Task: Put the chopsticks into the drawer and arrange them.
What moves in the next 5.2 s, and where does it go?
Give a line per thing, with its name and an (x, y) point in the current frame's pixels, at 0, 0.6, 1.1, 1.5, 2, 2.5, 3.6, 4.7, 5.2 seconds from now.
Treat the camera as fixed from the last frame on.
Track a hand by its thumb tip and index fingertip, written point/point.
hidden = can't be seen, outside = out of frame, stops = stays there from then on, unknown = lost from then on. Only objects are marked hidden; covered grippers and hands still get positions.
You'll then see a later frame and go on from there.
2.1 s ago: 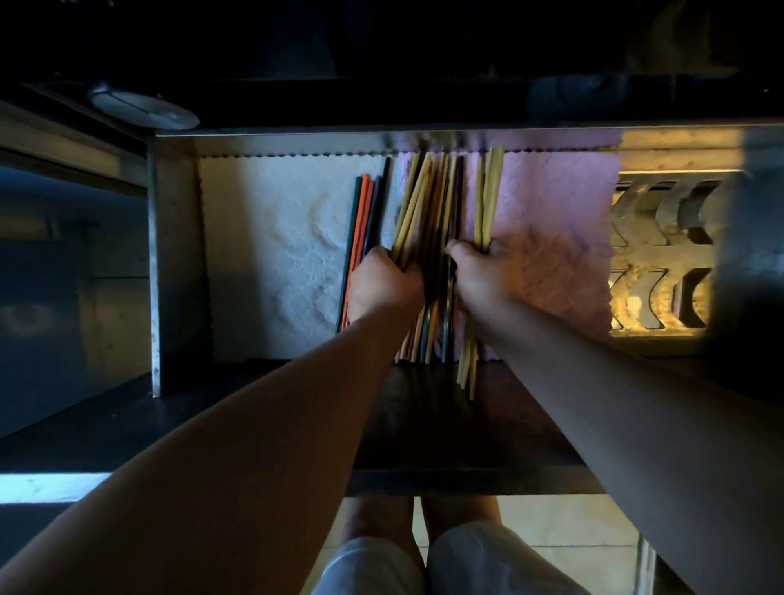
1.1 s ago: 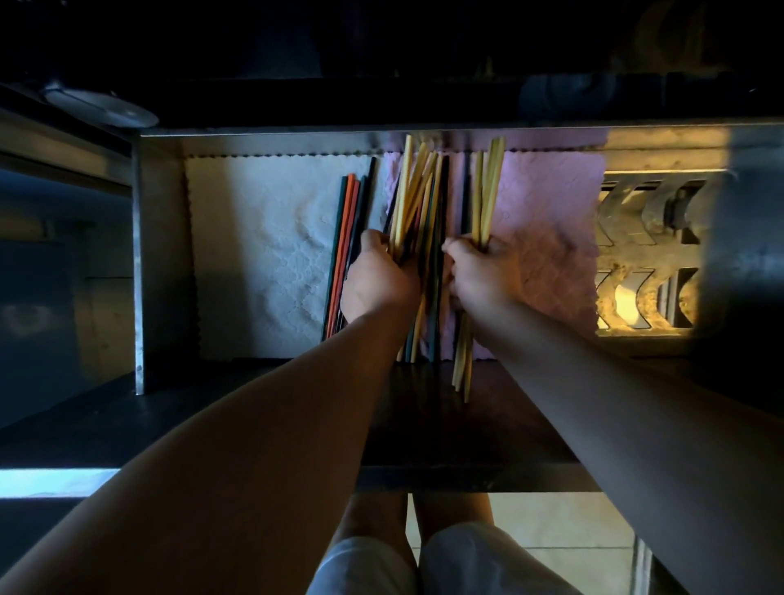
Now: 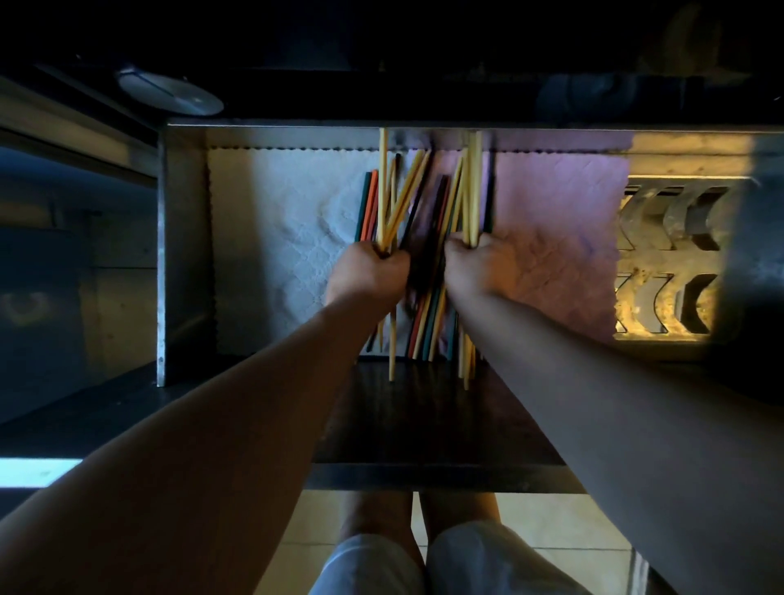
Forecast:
bundle of bamboo chopsticks: (386, 252) (355, 254) (338, 255) (327, 257) (337, 264) (349, 267) (294, 277) (231, 242) (228, 248)
bundle of bamboo chopsticks: (470, 255) (466, 257) (465, 250) (464, 253) (449, 251) (465, 251) (430, 282) (281, 246) (269, 250)
left hand: (398, 253)/(392, 274) (365, 254)/(373, 264) (363, 248)/(359, 268) (341, 252)/(341, 251) (348, 272)/(352, 271) (365, 273)/(368, 270) (306, 253)/(316, 270) (253, 272)/(211, 238) (257, 310)/(245, 237)
right hand: (456, 228)/(458, 244) (443, 241)/(463, 245) (447, 223)/(462, 241) (443, 235)/(451, 242) (427, 230)/(443, 246) (441, 227)/(437, 250) (377, 259)/(387, 272) (276, 242)/(300, 233) (284, 258)/(298, 235)

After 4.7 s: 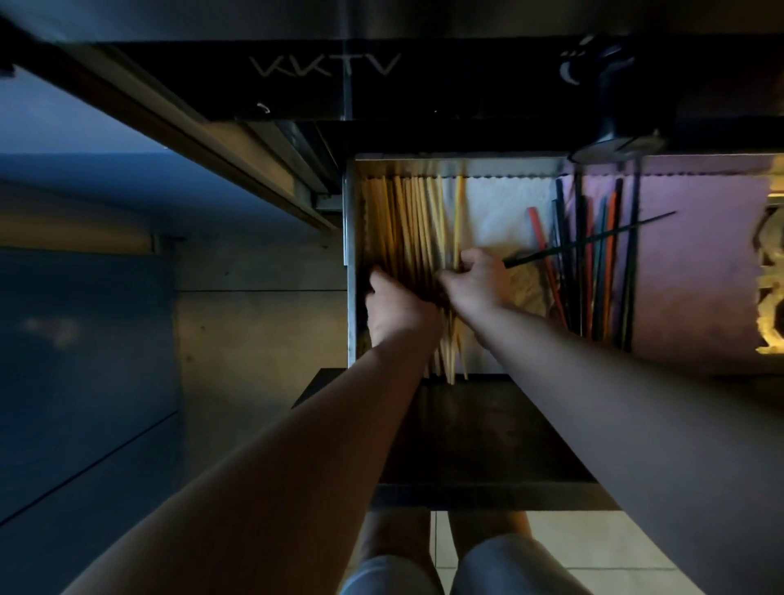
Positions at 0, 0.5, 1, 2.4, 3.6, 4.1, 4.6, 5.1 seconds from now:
bunch of dark green chopsticks: (588, 239) (588, 239) (588, 239) (588, 239) (588, 239) (615, 241) (609, 279) (647, 266)
left hand: (423, 296)/(373, 264) (420, 332)/(403, 262) (424, 336)/(415, 262) (423, 340)/(425, 260) (435, 339)/(441, 269) (540, 300)/(540, 255) (562, 298)/(546, 299) (591, 297)/(576, 288)
right hand: (435, 266)/(450, 257) (449, 282)/(453, 259) (449, 288)/(450, 267) (458, 293)/(452, 278) (508, 298)/(504, 272) (607, 312)/(600, 286) (644, 296)/(628, 276) (629, 266)/(630, 253)

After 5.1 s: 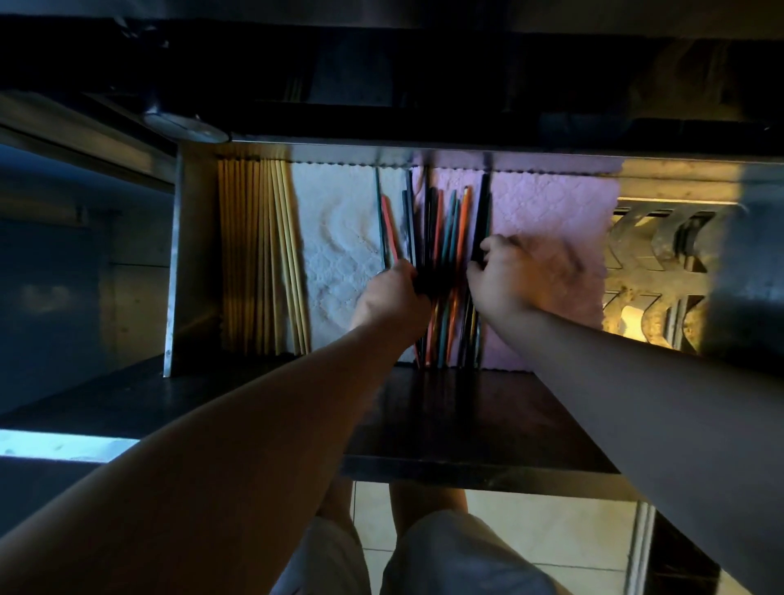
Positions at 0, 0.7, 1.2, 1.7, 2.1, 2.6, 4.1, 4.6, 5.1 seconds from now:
pair of black chopsticks: (478, 266) (483, 259) (489, 255) (484, 258) (479, 260) (481, 268) (336, 262) (336, 262) (321, 262)
pair of black chopsticks: (416, 264) (416, 264) (416, 261) (415, 261) (409, 260) (376, 270) (304, 259) stops
left hand: (420, 286)/(415, 277) (417, 288)/(417, 275) (420, 274)/(404, 260) (413, 266)/(403, 251) (419, 237)/(399, 249) (386, 264)/(393, 257) (297, 302)/(309, 236) (280, 309)/(301, 243) (289, 315)/(310, 249)
right hand: (470, 259)/(478, 247) (474, 244)/(479, 246) (490, 237)/(489, 239) (485, 240)/(483, 243) (482, 238)/(475, 241) (460, 229)/(448, 238) (333, 272)/(337, 259) (328, 272)/(337, 269) (344, 273)/(340, 267)

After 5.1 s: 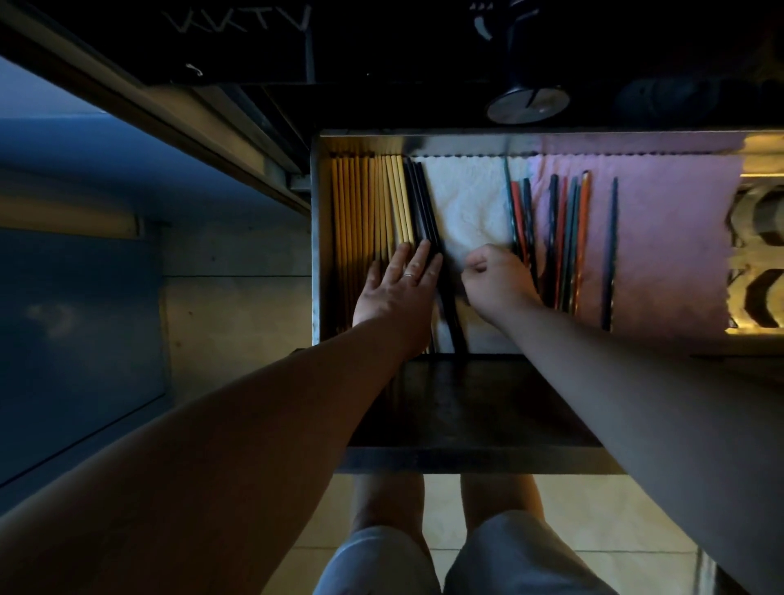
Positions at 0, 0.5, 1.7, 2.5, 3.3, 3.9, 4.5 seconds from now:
bunch of dark green chopsticks: (516, 240) (516, 240) (512, 245) (493, 254) (531, 242) (535, 245) (506, 251)
bunch of teal green chopsticks: (611, 253) (611, 253) (626, 261) (618, 253) (621, 246) (620, 250) (589, 250)
left hand: (414, 314)/(435, 245) (447, 310)/(459, 247) (535, 275)/(523, 274) (506, 271)/(504, 269) (553, 240)/(530, 247) (566, 247)/(544, 254) (520, 236)/(520, 243)
right hand: (472, 267)/(461, 261) (522, 273)/(507, 262) (624, 271)/(627, 257) (614, 243)/(607, 248) (605, 243)/(607, 256) (609, 254)/(611, 264) (569, 239)/(556, 244)

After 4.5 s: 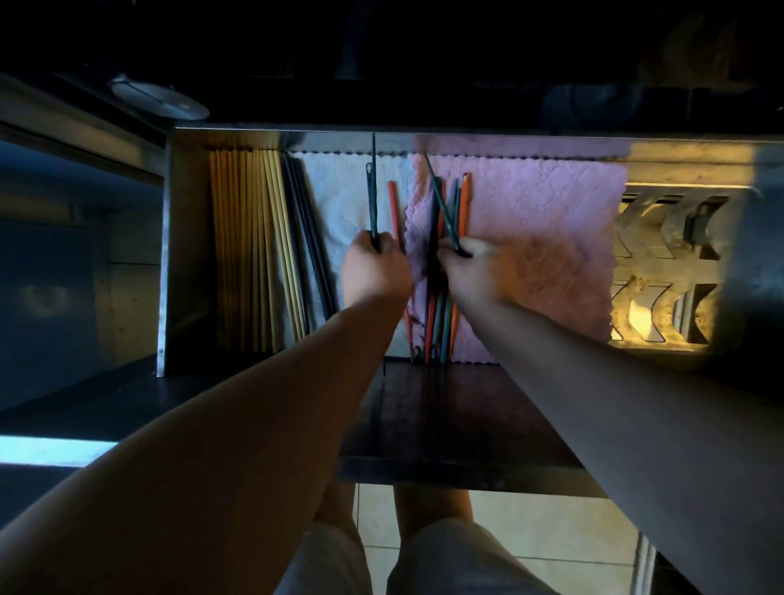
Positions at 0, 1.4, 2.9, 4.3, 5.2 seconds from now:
bunch of dark green chopsticks: (376, 252) (423, 267) (382, 254) (363, 265) (327, 255)
bunch of teal green chopsticks: (462, 254) (504, 261) (477, 259) (461, 264) (366, 254)
left hand: (380, 237)/(390, 244) (448, 275)/(436, 275) (388, 241)/(385, 257) (369, 245)/(376, 258) (335, 278)/(322, 263)
right hand: (437, 242)/(432, 247) (498, 238)/(493, 247) (459, 248)/(463, 269) (437, 242)/(428, 258) (359, 253)/(375, 242)

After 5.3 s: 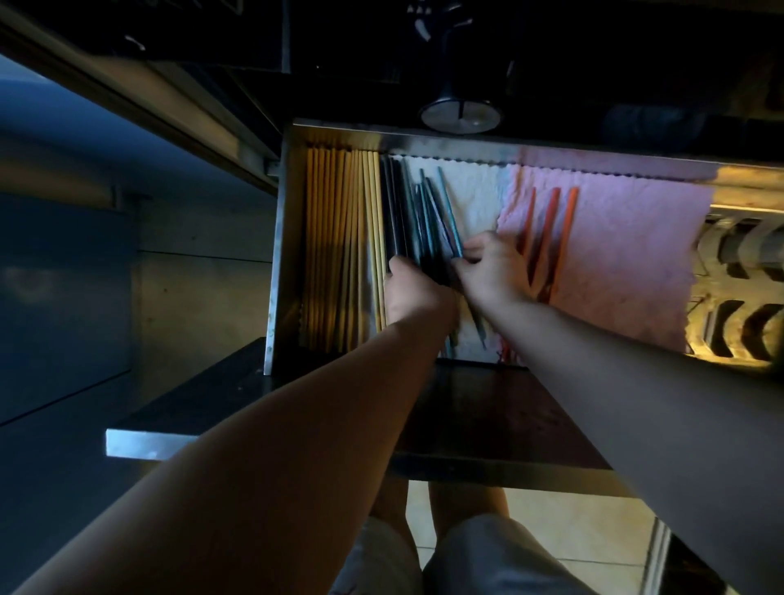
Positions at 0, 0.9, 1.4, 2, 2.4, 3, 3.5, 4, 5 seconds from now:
bunch of teal green chopsticks: (459, 258) (445, 258) (449, 259) (452, 258) (448, 252) (449, 258) (454, 258) (465, 258) (435, 266)
left hand: (440, 281)/(416, 267) (401, 306)/(421, 240) (400, 309)/(418, 248) (401, 310)/(420, 248) (399, 312)/(418, 250) (393, 308)/(416, 248) (392, 307)/(424, 251) (399, 316)/(433, 257) (400, 308)/(422, 250)
right hand: (457, 257)/(464, 246) (437, 245)/(442, 235) (447, 243)/(453, 239) (437, 243)/(444, 244) (433, 240)/(447, 248) (439, 243)/(440, 249) (446, 250)/(448, 247) (477, 255)/(471, 243) (426, 262)/(435, 271)

